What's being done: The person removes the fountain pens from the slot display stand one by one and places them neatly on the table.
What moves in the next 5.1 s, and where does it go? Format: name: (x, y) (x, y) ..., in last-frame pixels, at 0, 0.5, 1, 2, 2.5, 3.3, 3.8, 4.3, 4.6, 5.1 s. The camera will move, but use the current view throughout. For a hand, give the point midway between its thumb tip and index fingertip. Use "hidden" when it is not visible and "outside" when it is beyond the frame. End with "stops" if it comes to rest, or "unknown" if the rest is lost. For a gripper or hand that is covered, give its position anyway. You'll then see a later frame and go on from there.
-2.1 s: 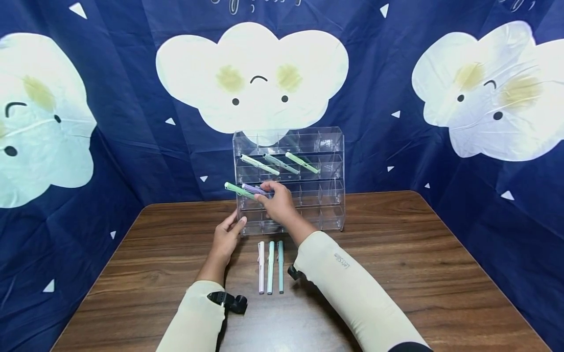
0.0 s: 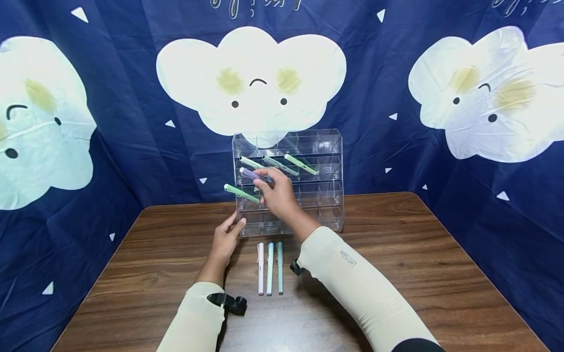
purple fountain pen: (258, 179) (256, 186) (262, 202) (286, 244) (290, 254) (289, 262) stops
right hand: (245, 177) (243, 185) (250, 205) (272, 227) (279, 238) (278, 247) stops

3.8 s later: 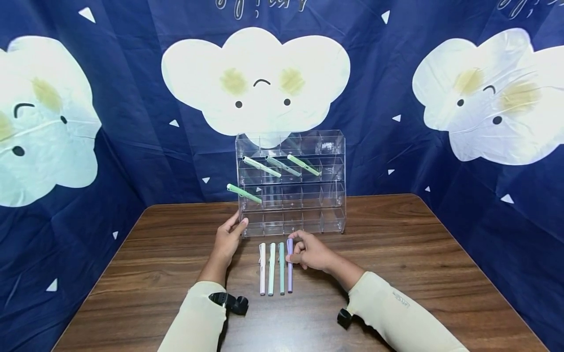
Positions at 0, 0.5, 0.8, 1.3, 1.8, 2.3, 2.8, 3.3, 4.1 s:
right hand: (280, 250) (279, 253) (279, 252) (279, 249) (279, 246) (280, 236) (274, 224) (260, 204) (241, 194)

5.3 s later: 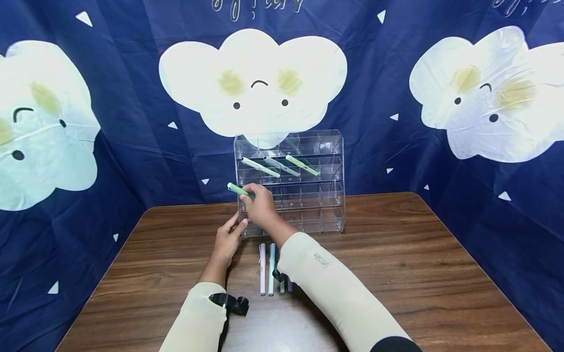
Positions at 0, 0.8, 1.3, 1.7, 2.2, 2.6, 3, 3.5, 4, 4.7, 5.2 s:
bright green fountain pen: (245, 194) (242, 187) (245, 187) (257, 201) (272, 213) (283, 223) (292, 233) (297, 245) (298, 255) (299, 260) (299, 264)
right hand: (232, 193) (227, 186) (228, 183) (244, 194) (261, 213) (271, 214) (277, 214) (284, 229) (287, 240) (287, 246) (287, 249)

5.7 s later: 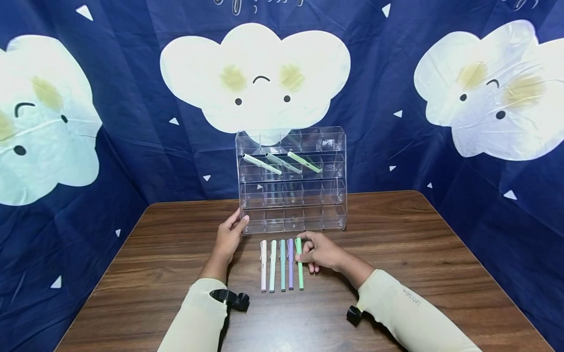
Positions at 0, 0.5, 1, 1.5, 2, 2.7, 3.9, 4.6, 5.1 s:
right hand: (288, 249) (288, 249) (288, 250) (289, 249) (289, 248) (294, 244) (295, 191) (296, 161) (292, 160)

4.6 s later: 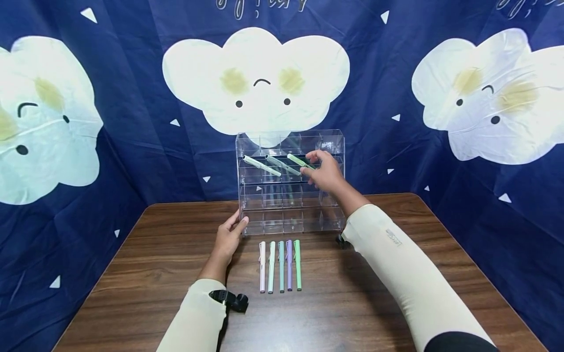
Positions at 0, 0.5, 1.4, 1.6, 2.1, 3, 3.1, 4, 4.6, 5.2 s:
pale lime green fountain pen: (303, 164) (304, 165) (304, 164) (306, 162) (304, 158) (308, 150) (310, 151) (312, 206) (309, 228) (310, 246)
right hand: (296, 163) (292, 162) (291, 164) (292, 163) (290, 157) (295, 142) (295, 145) (300, 188) (299, 211) (300, 230)

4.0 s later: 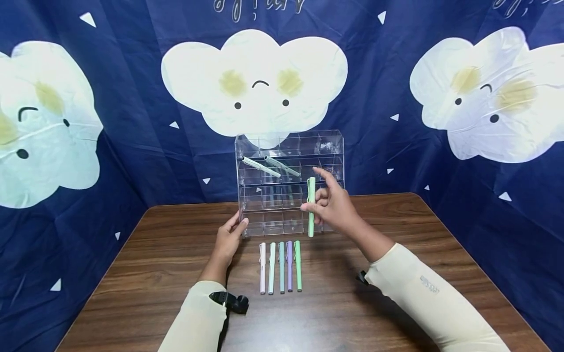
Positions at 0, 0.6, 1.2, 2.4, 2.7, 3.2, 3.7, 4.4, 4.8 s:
pale lime green fountain pen: (311, 206) (309, 228) (309, 246) (306, 262) stops
right hand: (299, 189) (299, 211) (300, 231) (294, 248) (294, 250) (294, 250) (293, 250) (294, 250) (298, 247)

